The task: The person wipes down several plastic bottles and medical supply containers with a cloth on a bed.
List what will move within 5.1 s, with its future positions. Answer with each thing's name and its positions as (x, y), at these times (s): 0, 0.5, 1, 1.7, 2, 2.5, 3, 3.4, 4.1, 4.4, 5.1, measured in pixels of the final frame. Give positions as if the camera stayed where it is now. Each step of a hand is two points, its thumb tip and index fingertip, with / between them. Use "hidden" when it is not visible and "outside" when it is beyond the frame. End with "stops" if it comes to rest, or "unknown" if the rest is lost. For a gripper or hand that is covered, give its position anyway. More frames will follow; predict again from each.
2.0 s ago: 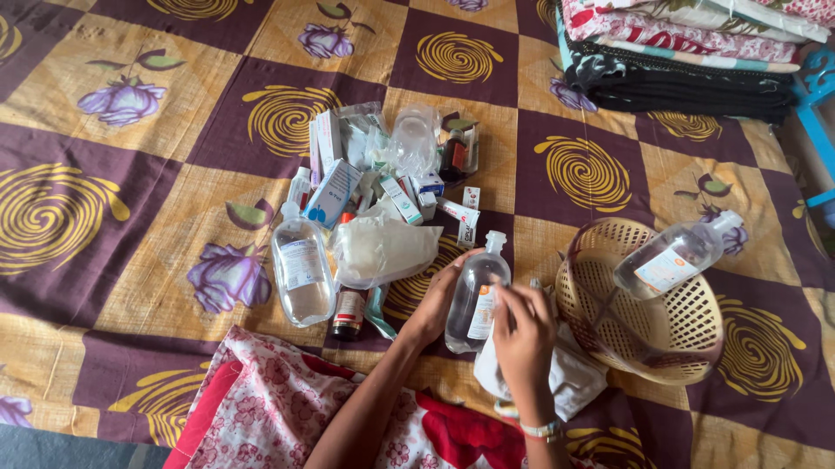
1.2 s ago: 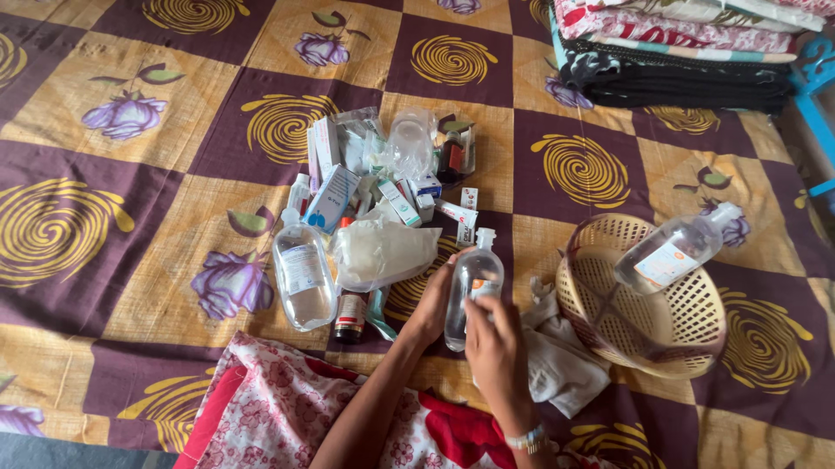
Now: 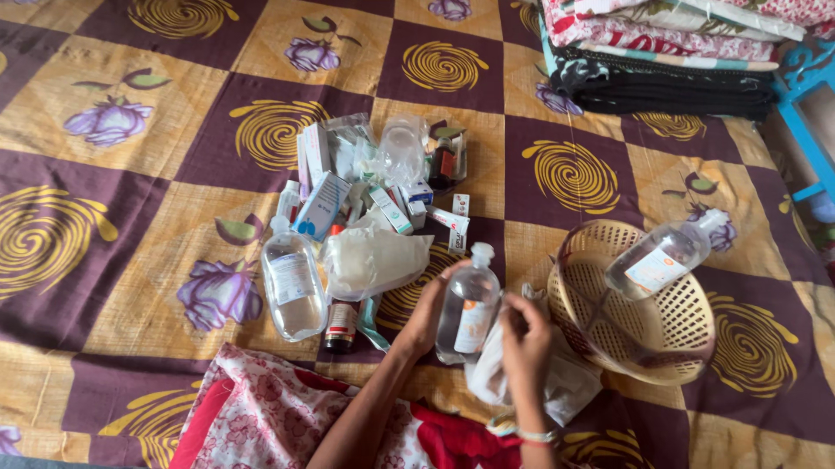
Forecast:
clear plastic bottle with orange and white label: (468, 307) (460, 309) (455, 318) (451, 314) (448, 309) (459, 321) (463, 328) (461, 311) (472, 309) (479, 314) (472, 316)
white cloth: (558, 370) (559, 375) (558, 373) (560, 376) (555, 370) (561, 379) (564, 388) (556, 365) (554, 363) (563, 374) (564, 378)
left hand: (441, 274)/(472, 263) (436, 270)/(470, 276) (435, 270)/(475, 284) (431, 265)/(468, 280) (423, 265)/(476, 282) (439, 274)/(476, 290) (443, 281)/(478, 298) (438, 263)/(478, 284) (447, 280)/(474, 276) (467, 304)/(471, 277) (456, 283)/(475, 276)
right hand: (504, 310)/(506, 299) (489, 293)/(489, 281) (474, 319)/(468, 308) (483, 310)/(479, 293) (476, 345)/(473, 328) (488, 324)/(484, 304) (496, 311)/(494, 297) (488, 365)/(487, 346) (478, 360)/(477, 341) (500, 326)/(499, 311) (495, 320)/(495, 307)

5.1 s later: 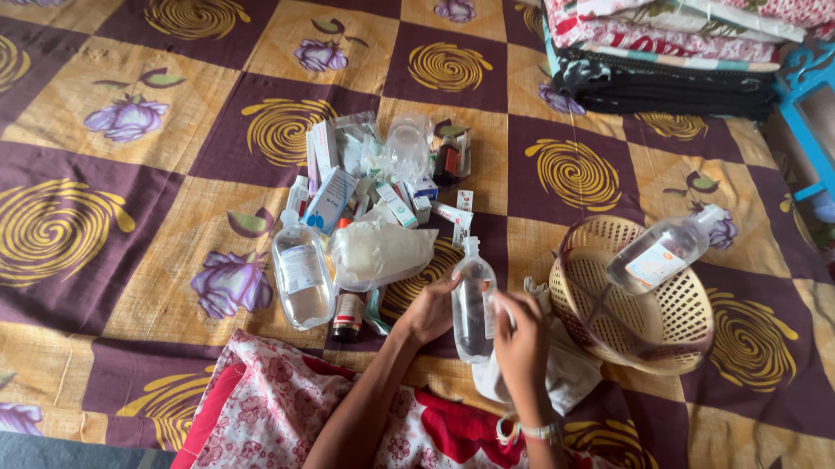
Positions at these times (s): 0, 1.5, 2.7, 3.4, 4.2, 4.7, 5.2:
white cloth: (564, 365) (547, 351) (553, 354) (554, 353) (562, 357) (558, 352) (558, 366)
left hand: (458, 272)/(477, 266) (449, 265)/(479, 271) (457, 271)/(476, 269) (450, 263)/(472, 272) (464, 277)/(479, 274) (444, 261)/(472, 265) (453, 272)/(471, 274)
right hand: (496, 309)/(496, 296) (471, 377)/(463, 357) (491, 348)/(488, 327) (504, 349)/(501, 332) (502, 352)/(501, 334) (493, 326)/(489, 308) (485, 293)/(482, 275)

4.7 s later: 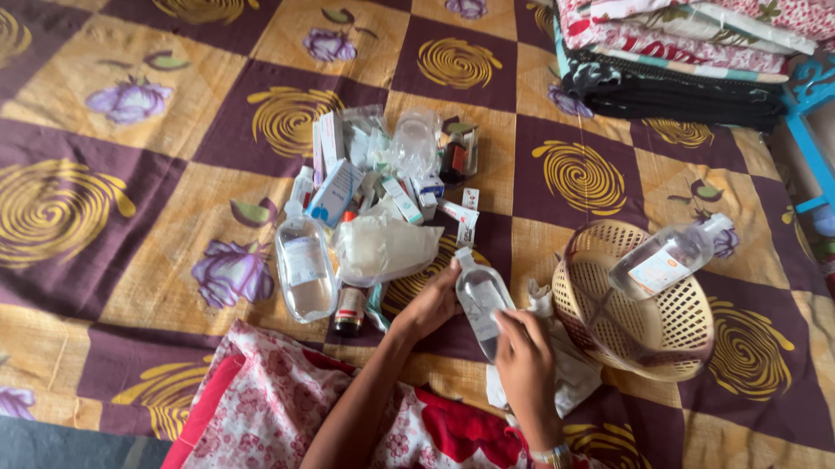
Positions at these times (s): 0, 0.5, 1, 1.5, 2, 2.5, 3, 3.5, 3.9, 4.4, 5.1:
clear plastic bottle with orange and white label: (484, 304) (483, 306) (490, 304) (491, 300) (493, 305) (482, 305) (475, 305) (497, 323) (494, 324) (466, 317) (465, 315)
white cloth: (566, 358) (565, 372) (565, 364) (562, 362) (565, 360) (558, 355) (564, 366) (572, 368) (578, 372) (568, 368) (565, 364)
left hand: (455, 261)/(481, 267) (463, 273)/(481, 277) (466, 273)/(478, 278) (466, 273)/(477, 278) (471, 269)/(484, 272) (450, 262)/(463, 265) (461, 269)/(472, 271) (484, 282)/(486, 284) (471, 277)/(477, 292) (435, 262)/(468, 280) (433, 260)/(463, 277)
right hand: (501, 329)/(498, 311) (496, 295)/(493, 278) (491, 334)/(487, 316) (483, 337)/(474, 315) (499, 356)/(490, 333) (519, 364)/(515, 345) (481, 301)/(478, 286) (515, 354)/(513, 336) (511, 373)/(505, 350) (493, 374)/(493, 357) (499, 359)/(502, 343)

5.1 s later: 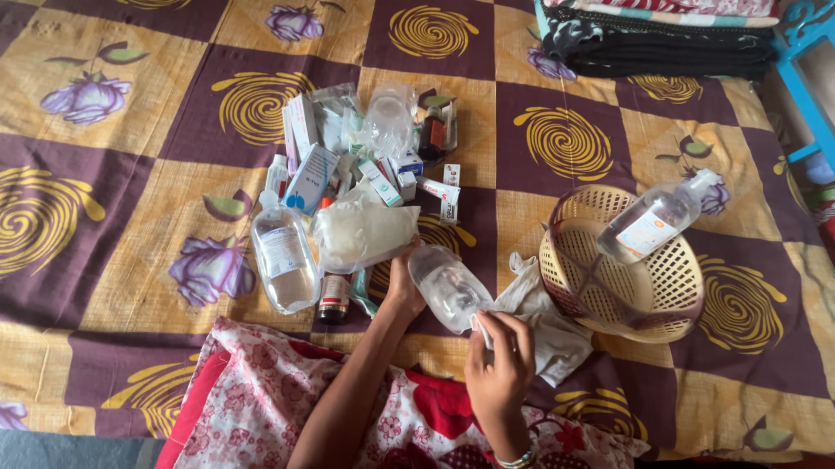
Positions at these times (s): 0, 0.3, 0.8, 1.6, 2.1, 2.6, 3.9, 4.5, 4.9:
clear plastic bottle with orange and white label: (449, 287) (448, 286) (452, 290) (462, 311) (461, 298) (451, 300) (439, 281) (451, 298) (434, 312)
white cloth: (547, 327) (544, 326) (550, 328) (499, 316) (490, 323) (494, 331) (532, 317) (534, 327) (543, 332)
left hand: (412, 235)/(444, 249) (410, 232)/(439, 247) (418, 238)/(443, 250) (494, 311)/(491, 294) (495, 304)/(496, 284) (473, 292)/(478, 280) (420, 234)/(449, 247) (446, 243)/(456, 260) (436, 248)/(453, 260)
right hand: (481, 328)/(483, 312) (467, 335)/(468, 323) (494, 326)/(497, 314) (505, 296)/(511, 283) (505, 298)/(509, 286) (506, 316)/(504, 296) (471, 337)/(463, 331) (471, 351)/(463, 340) (469, 291)/(458, 276)

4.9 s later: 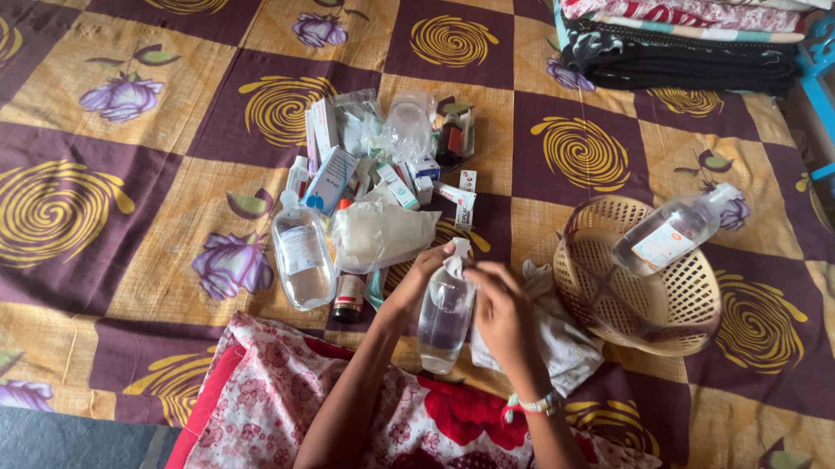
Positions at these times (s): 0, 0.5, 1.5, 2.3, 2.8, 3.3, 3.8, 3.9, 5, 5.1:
clear plastic bottle with orange and white label: (446, 310) (444, 305) (455, 294) (456, 305) (441, 315) (456, 307) (559, 240) (627, 223) (658, 224) (658, 224)
white cloth: (555, 336) (555, 337) (538, 332) (547, 332) (538, 334) (565, 339) (539, 331) (542, 337) (576, 344) (575, 346)
clear plastic bottle with orange and white label: (671, 233) (671, 233) (671, 233) (671, 233) (671, 233) (671, 233) (671, 233) (671, 233) (656, 301) (634, 291)
left hand: (452, 246)/(468, 260) (456, 242)/(468, 269) (443, 238)/(468, 253) (467, 243)/(480, 252) (464, 260)/(475, 266) (454, 252)/(468, 250) (544, 194)/(523, 178) (623, 170)/(594, 150) (690, 305)/(720, 253) (697, 276)/(687, 259)
right hand: (482, 292)/(472, 276) (473, 300)/(475, 294) (450, 348)/(447, 338) (469, 349)/(473, 330) (451, 362)/(451, 341) (479, 326)/(480, 310) (485, 362)/(484, 342) (484, 360)/(485, 341) (497, 359)/(509, 340) (494, 363)/(505, 339)

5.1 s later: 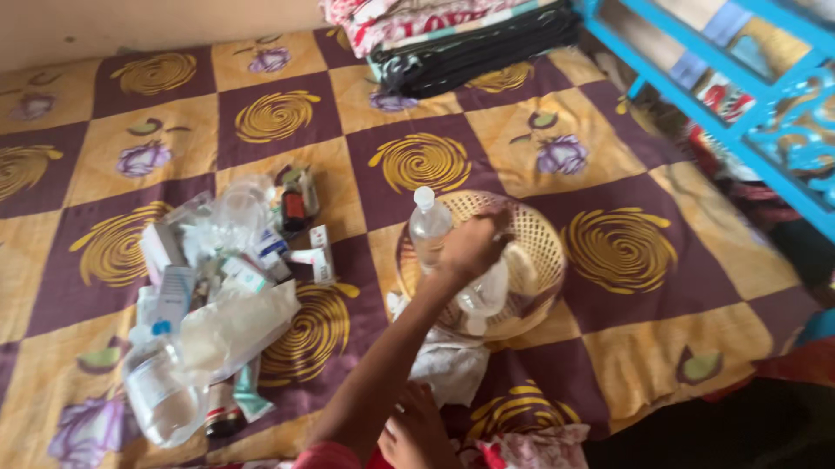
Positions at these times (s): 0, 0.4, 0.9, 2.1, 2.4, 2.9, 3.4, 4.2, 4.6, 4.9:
clear plastic bottle with orange and white label: (431, 232) (431, 232) (431, 232) (426, 231) (452, 208) stops
white cloth: (447, 362) (444, 365) (440, 362) (420, 363) (424, 358) (422, 356) (436, 359) stops
clear plastic bottle with orange and white label: (484, 280) (477, 259) (491, 244) (500, 202) stops
left hand: (515, 245)/(509, 231) (474, 319)/(475, 271) (469, 271)/(475, 220) (416, 220)/(414, 197) (444, 177)/(462, 168) (433, 210)/(427, 148) (451, 254)/(425, 205) (452, 250)/(417, 216) (456, 251)/(418, 217) (446, 256)/(421, 213)

